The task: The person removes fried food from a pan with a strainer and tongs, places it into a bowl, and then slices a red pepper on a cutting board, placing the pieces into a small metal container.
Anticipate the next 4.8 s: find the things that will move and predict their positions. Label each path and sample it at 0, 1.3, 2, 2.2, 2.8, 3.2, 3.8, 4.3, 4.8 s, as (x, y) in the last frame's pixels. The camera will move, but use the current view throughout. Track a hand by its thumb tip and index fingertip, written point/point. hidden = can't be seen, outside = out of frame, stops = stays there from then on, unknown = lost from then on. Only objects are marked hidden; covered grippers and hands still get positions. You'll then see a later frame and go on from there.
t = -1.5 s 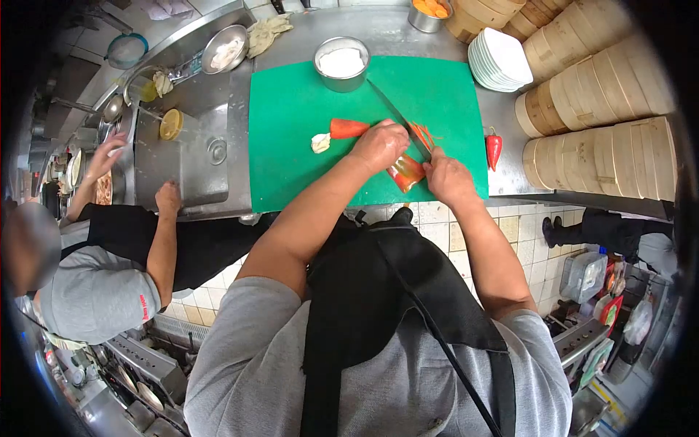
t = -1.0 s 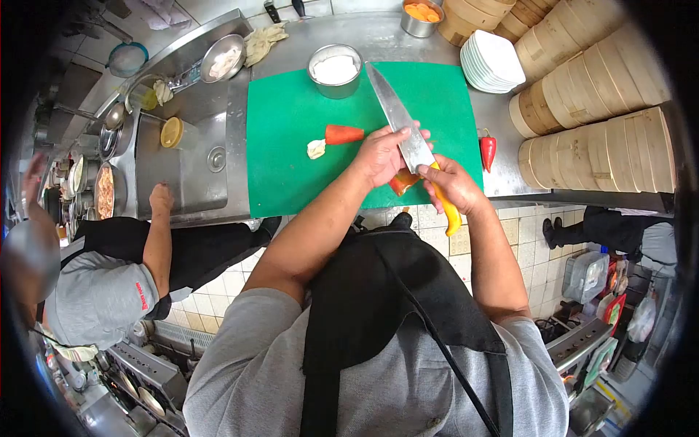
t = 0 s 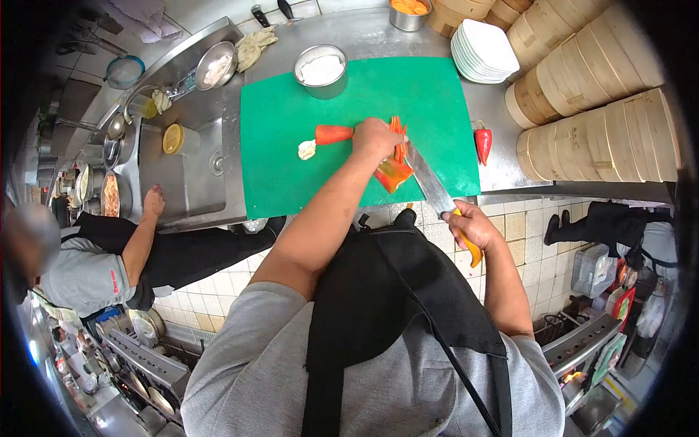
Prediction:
yellow-handled chef's knife: (439, 198) (410, 122) (446, 167) (446, 171) (435, 149) (427, 142) (423, 140) stops
bunch of thin red pepper strips: (399, 139) (326, 62) (321, 67) stops
orange-green pepper piece: (393, 174) (393, 174) (408, 147) stops
left hand: (402, 142)/(383, 134) (326, 69)/(323, 65) (390, 142)/(398, 139) (394, 142)/(400, 137) (404, 155)/(407, 140) stops
right hand: (446, 216)/(449, 220) (414, 143)/(425, 151) (455, 193)/(465, 190) (457, 197)/(467, 193) (453, 178)/(461, 173) (444, 171)/(451, 168) (440, 168)/(448, 165) (438, 170)/(446, 168) (435, 167)/(442, 165)

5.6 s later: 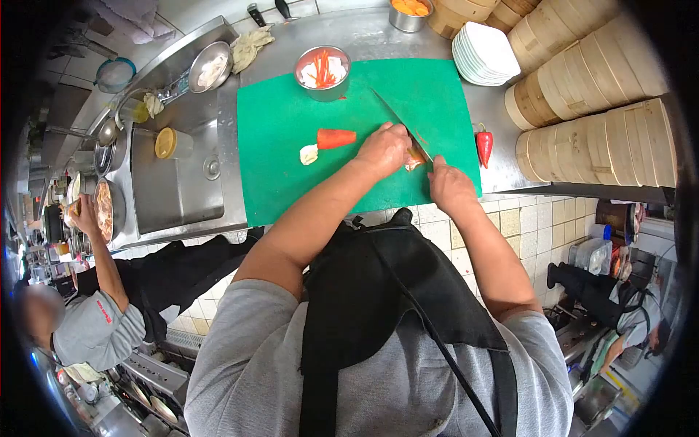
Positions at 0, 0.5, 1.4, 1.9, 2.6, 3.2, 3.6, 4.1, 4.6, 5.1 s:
yellow-handled chef's knife: (419, 144) (417, 144) (413, 143) (417, 152) (414, 153) (412, 153) (408, 153) (401, 142) (406, 154) (403, 150)
right hand: (434, 174)/(441, 171) (432, 173)/(438, 169) (429, 175)/(434, 172) (430, 181)/(438, 177) (426, 183)/(434, 179) (428, 182)/(431, 178) (424, 182)/(428, 179) (416, 172)/(423, 168) (420, 187)/(429, 183) (416, 181)/(425, 177)

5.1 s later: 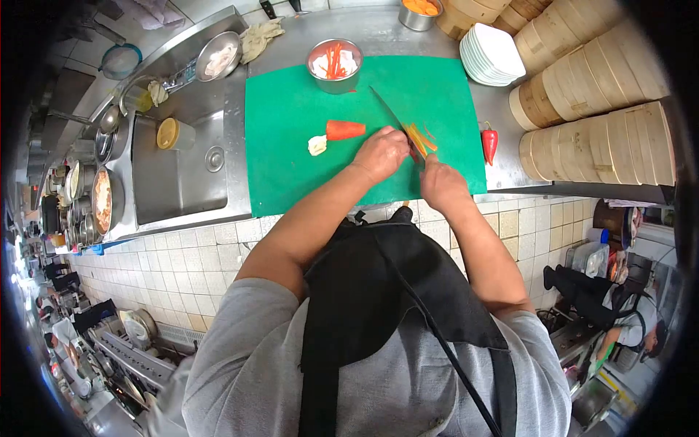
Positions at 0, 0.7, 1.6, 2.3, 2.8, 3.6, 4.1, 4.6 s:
yellow-handled chef's knife: (412, 144) (413, 146) (428, 142) (439, 154) (456, 197) (425, 141) (429, 124) (457, 169)
orange-green pepper piece: (418, 141) (419, 142) (416, 144) (406, 145) (414, 143) (353, 60) (338, 59) (337, 60)
left hand: (406, 154)/(405, 154) (406, 154)/(404, 154) (395, 139)/(394, 137) (407, 141)/(409, 139) (408, 150)/(396, 148) (363, 67)/(352, 70) (332, 42)/(330, 42) (339, 135)/(333, 119)
right hand: (424, 175)/(432, 171) (424, 176)/(432, 172) (430, 163)/(439, 158) (443, 174)/(445, 175) (462, 219)/(463, 217) (430, 160)/(439, 163) (434, 147)/(445, 153) (459, 186)/(465, 190)

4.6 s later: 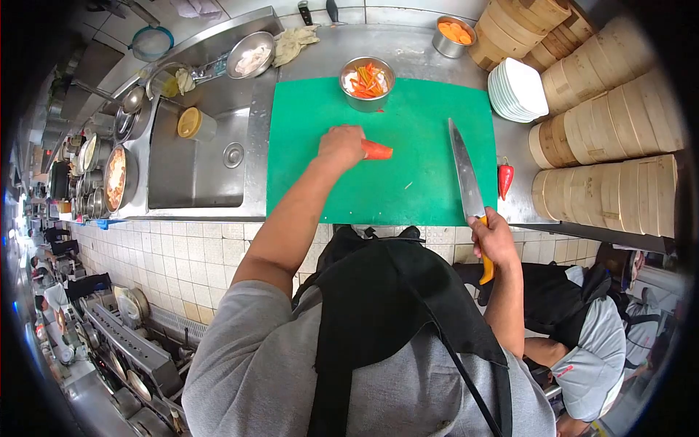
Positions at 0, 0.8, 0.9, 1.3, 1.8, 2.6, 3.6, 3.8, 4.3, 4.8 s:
yellow-handled chef's knife: (472, 201) (466, 205) (462, 199) (453, 184) (464, 192) (465, 187) (454, 177) (455, 180) (451, 174) (442, 162)
red pepper piece: (375, 151) (430, 173) (432, 174) (435, 173) (432, 170) (432, 170) (435, 171) stops
small white garlic piece: (341, 160) (341, 160) (341, 160) (341, 160) (348, 159) (426, 144) (379, 161) stops
left hand: (362, 153)/(358, 137) (418, 176)/(428, 161) (423, 177)/(432, 164) (430, 180)/(432, 167) (348, 165)/(349, 157) (423, 146)/(420, 144) (426, 173)/(428, 164) (431, 175)/(432, 170) stops
right hand: (471, 218)/(476, 223) (468, 230)/(477, 230) (464, 224)/(475, 221) (456, 208)/(467, 204) (465, 216)/(474, 215) (464, 212)/(473, 215) (461, 201)/(470, 199) (463, 205)/(471, 203) (457, 199)/(463, 197) (450, 193)/(457, 192)

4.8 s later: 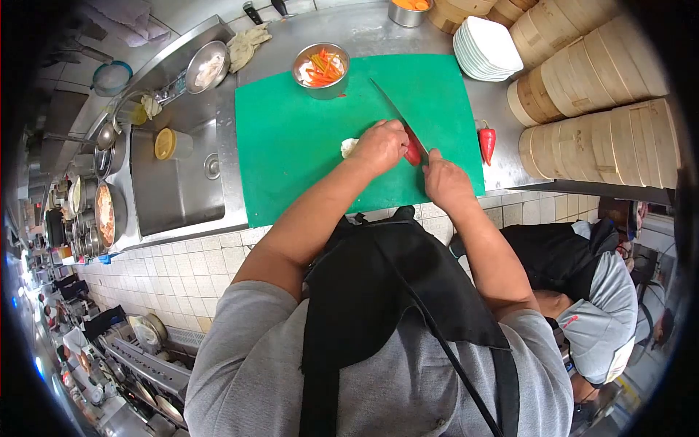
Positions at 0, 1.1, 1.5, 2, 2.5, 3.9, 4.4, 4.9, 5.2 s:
yellow-handled chef's knife: (414, 137) (417, 143) (419, 148) (411, 142) (413, 148) (408, 151) (402, 141) stops
right hand: (428, 168)/(436, 165) (428, 174)/(436, 172) (430, 177)/(438, 174) (425, 175)/(432, 173) (427, 178)/(434, 174) (422, 180)/(430, 176) (416, 173)/(424, 168) stops

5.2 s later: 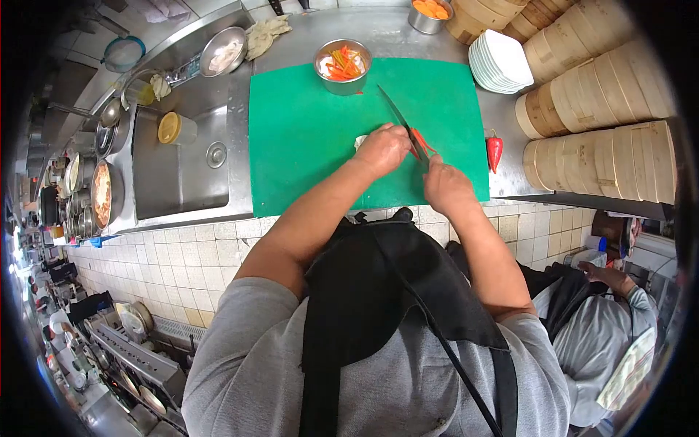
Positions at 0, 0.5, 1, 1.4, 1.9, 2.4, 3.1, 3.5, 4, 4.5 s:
yellow-handled chef's knife: (415, 143) (410, 140) (411, 143) (412, 144) (409, 142) (418, 140) (431, 159) (459, 162) (470, 179) (443, 209)
red pepper piece: (419, 142) (417, 142) (417, 142) (418, 141) (417, 141) (420, 141) (410, 161) (390, 149) (388, 151) (410, 147)
left hand: (406, 150)/(407, 148) (404, 152)/(407, 150) (403, 152)/(405, 150) (400, 151)/(399, 151) (400, 150)/(399, 151) (400, 150)/(400, 150) (416, 140)/(419, 138) (397, 141)/(395, 139) (396, 144)/(388, 145) (413, 147)/(398, 144)
right hand: (428, 173)/(436, 168) (425, 172)/(431, 168) (424, 172)/(431, 169) (429, 173)/(433, 169) (424, 171)/(429, 168) (426, 165)/(436, 160) (435, 178)/(436, 182) (461, 189)/(468, 188) (476, 198)/(478, 201) (451, 226)/(451, 227)

